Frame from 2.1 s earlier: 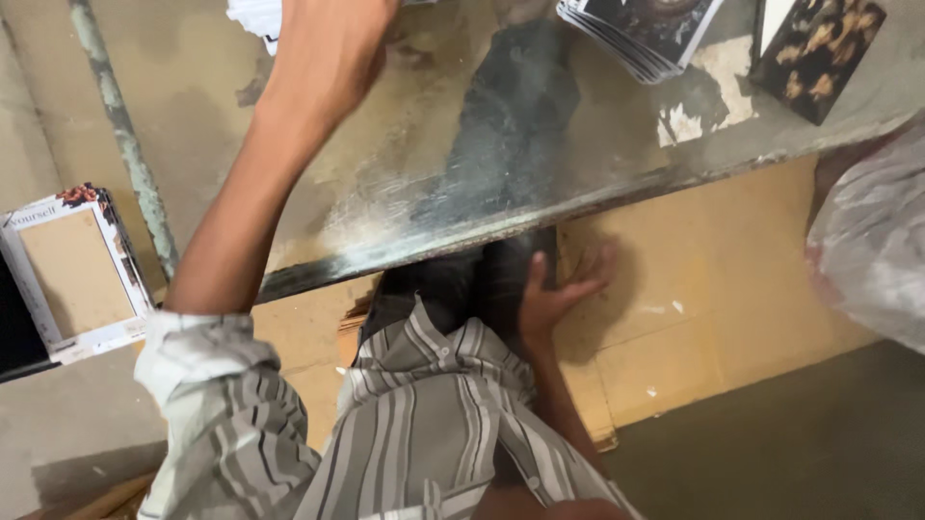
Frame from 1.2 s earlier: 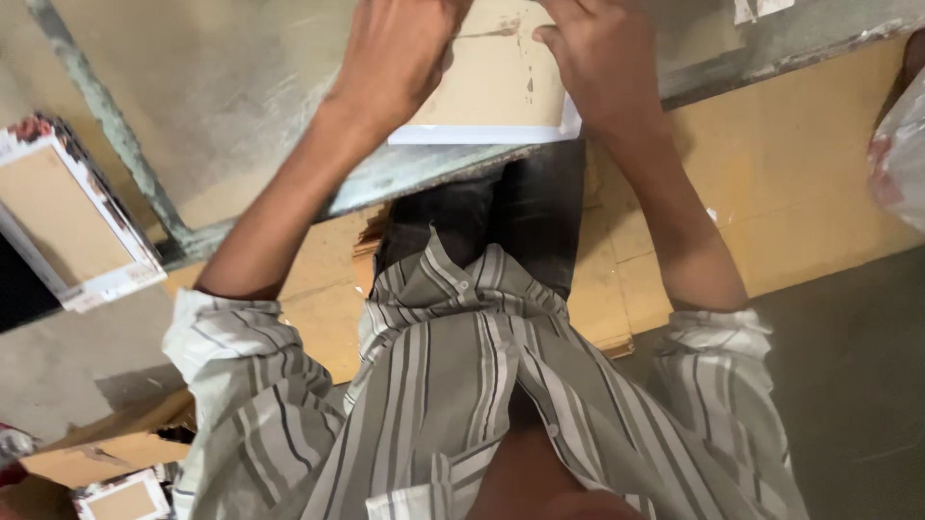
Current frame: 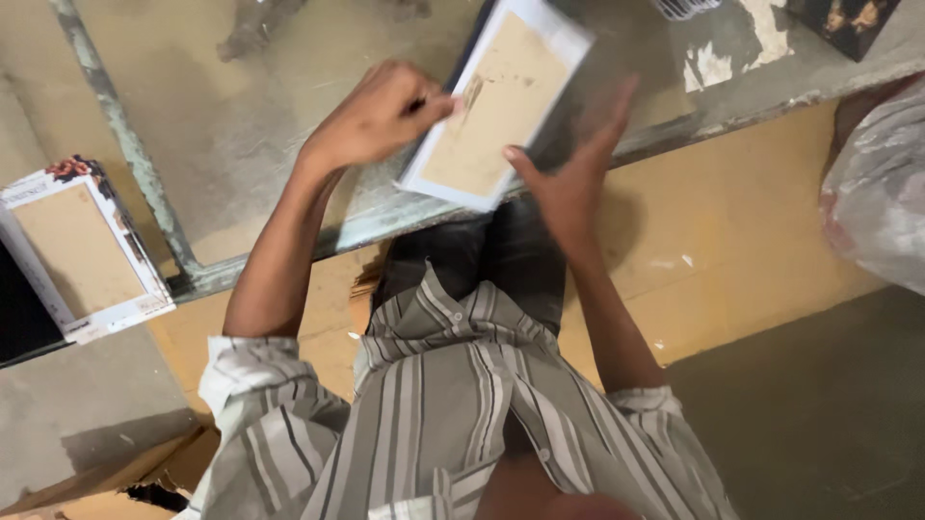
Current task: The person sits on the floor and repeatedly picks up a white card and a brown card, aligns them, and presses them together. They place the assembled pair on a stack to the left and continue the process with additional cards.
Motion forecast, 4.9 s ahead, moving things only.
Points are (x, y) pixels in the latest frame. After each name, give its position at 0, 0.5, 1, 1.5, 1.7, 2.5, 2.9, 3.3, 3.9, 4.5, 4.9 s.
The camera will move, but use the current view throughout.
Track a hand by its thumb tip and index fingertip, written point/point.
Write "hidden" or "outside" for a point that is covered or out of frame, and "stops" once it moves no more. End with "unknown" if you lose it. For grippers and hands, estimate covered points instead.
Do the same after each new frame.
brown board with dark clock-print paper cover: (491, 104) (474, 171) (489, 142) (491, 136) (478, 150) (521, 160) (498, 166) (489, 168) (474, 177) (464, 161) (463, 197)
left hand: (459, 116)/(442, 132) (445, 170)/(490, 130) (458, 137)/(483, 92) (465, 116)/(441, 74) (469, 101)/(444, 107) (458, 91)/(481, 112) (458, 92)/(473, 119) (467, 100)/(475, 101) (461, 149)/(480, 87) (472, 98)/(472, 96) unknown
right hand: (498, 163)/(598, 94) (531, 171)/(526, 139) (520, 134)/(506, 99) (493, 180)/(566, 98) (479, 189)/(573, 91) (581, 100)/(557, 99) (577, 102)/(555, 110) (537, 108)/(533, 102) (504, 134)/(512, 105) (479, 153)/(491, 106) (470, 162)/(551, 85)

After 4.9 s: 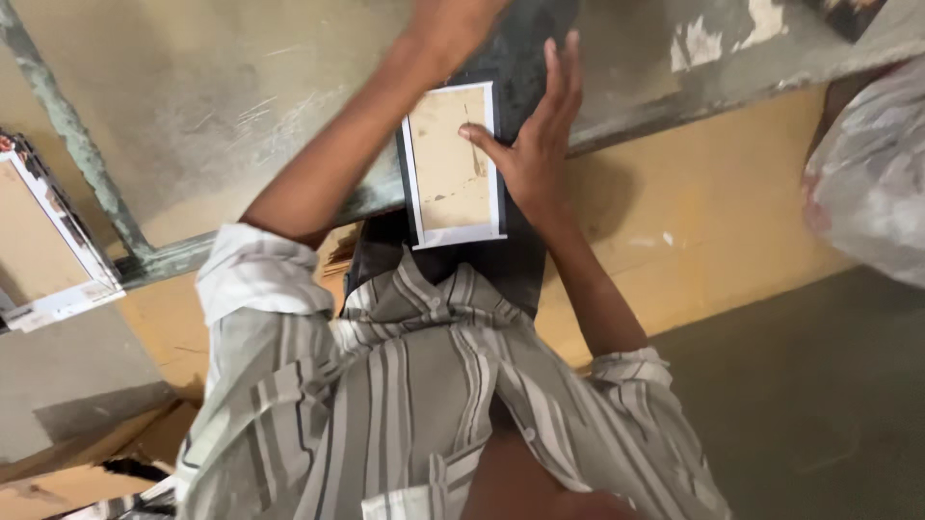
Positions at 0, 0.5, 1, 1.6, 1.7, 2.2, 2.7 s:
brown board with dark clock-print paper cover: (452, 162) (454, 142) (501, 74) (487, 83) (481, 82) (496, 110) (455, 123)
right hand: (462, 125)/(552, 45) (444, 185)/(532, 70) (553, 75)/(626, 6) (579, 41)/(542, 48) (573, 36)/(540, 50) (540, 55)/(541, 39) (485, 84)/(485, 76)

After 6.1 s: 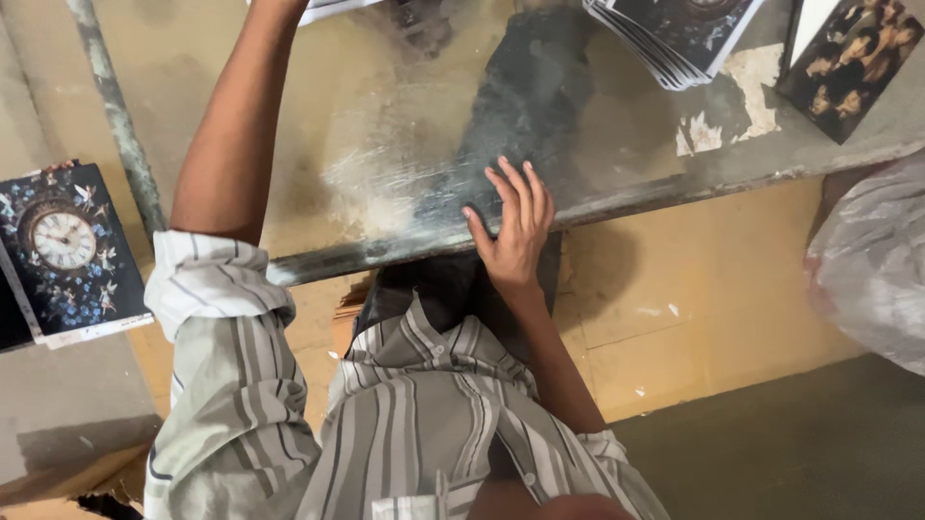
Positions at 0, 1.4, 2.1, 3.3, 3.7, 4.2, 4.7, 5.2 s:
brown board with dark clock-print paper cover: hidden (462, 32) (473, 213) (481, 164) (476, 168) (473, 167) (465, 162) (474, 158)
right hand: (467, 210)/(493, 172) (544, 199)/(620, 106) (507, 203)/(511, 167) (501, 163)/(505, 125) (488, 172)/(489, 138) (495, 181)/(553, 119) (460, 179)/(523, 112) (439, 190)/(518, 114)

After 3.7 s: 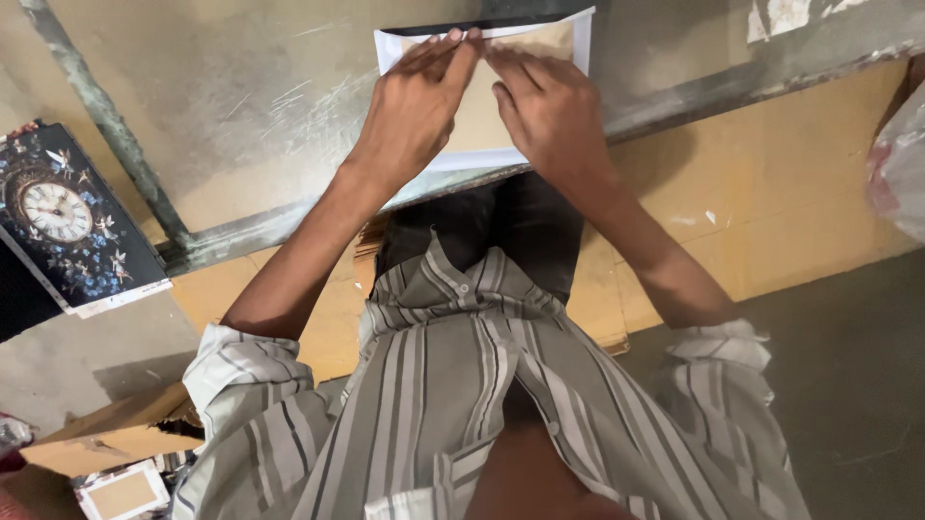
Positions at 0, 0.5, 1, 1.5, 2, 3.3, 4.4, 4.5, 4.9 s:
brown board with dark clock-print paper cover: (484, 94) (479, 95) (468, 90) (480, 84) (484, 126) (508, 114) (525, 113) (527, 120) (536, 112)
left hand: (436, 87)/(473, 38) (510, 89)/(462, 8) (459, 100)/(406, 17) (459, 35)/outside (420, 162)/(438, 111) (431, 109)/(456, 86) (492, 46)/(511, 77) (494, 47)/(516, 60) (488, 20)/(504, 49)
right hand: (499, 97)/(499, 50) (508, 110)/(581, 14) (463, 116)/(539, 11) (441, 130)/(532, 14) (524, 176)/(525, 149) (513, 157)/(557, 68) (597, 78)/(574, 69) (609, 53)/(572, 71) (628, 31)/(593, 51)

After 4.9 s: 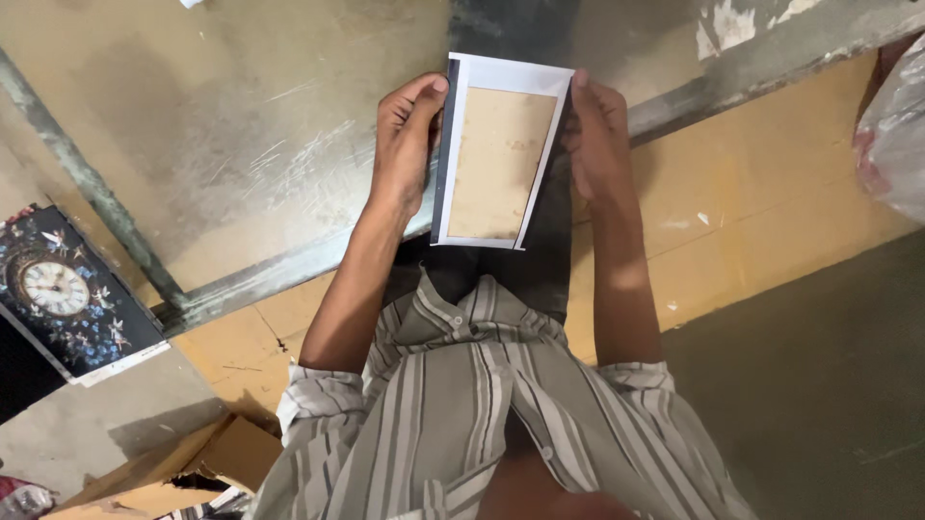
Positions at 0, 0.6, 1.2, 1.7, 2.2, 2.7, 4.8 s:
brown board with dark clock-print paper cover: (500, 156) (497, 163) (489, 168) (494, 170) (487, 173) (471, 190) hidden
left hand: (440, 81)/(460, 103) (441, 87)/(448, 134) (437, 76)/(455, 119) (467, 98)/(472, 111) (440, 108)/(452, 97) (464, 154)/(473, 109) unknown
right hand: (580, 72)/(550, 92) (549, 86)/(536, 100) (537, 97)/(528, 101) (535, 97)/(527, 100) (522, 110)/(517, 82) (502, 136)/(512, 105) (449, 251)/(499, 154)

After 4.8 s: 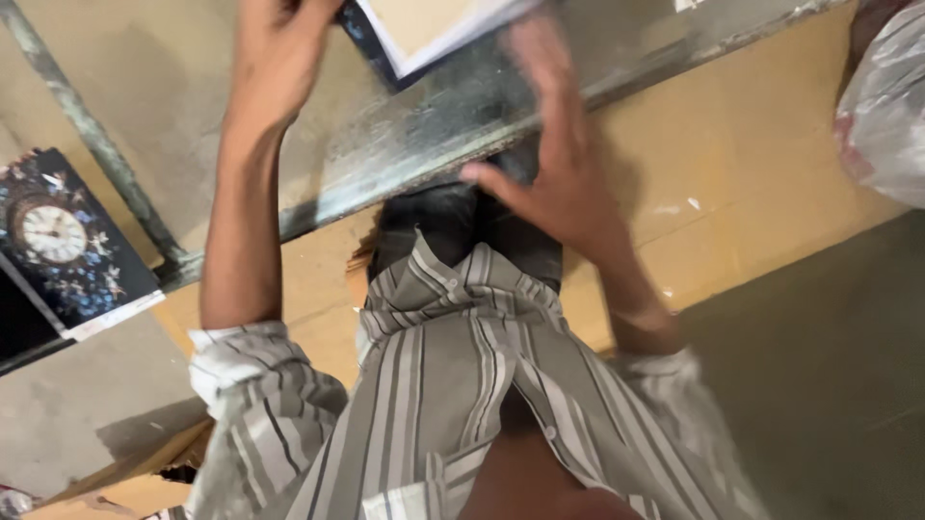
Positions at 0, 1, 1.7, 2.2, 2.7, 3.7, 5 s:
brown board with dark clock-print paper cover: hidden (326, 39) (353, 68) (346, 88) (340, 105) (431, 114) (431, 122)
right hand: (447, 183)/(497, 69) (372, 438)/(248, 486) (506, 386)/(501, 369) (587, 448)/(569, 455) (538, 349)/(520, 348) (489, 26)/(461, 45) (472, 47)/(466, 51)

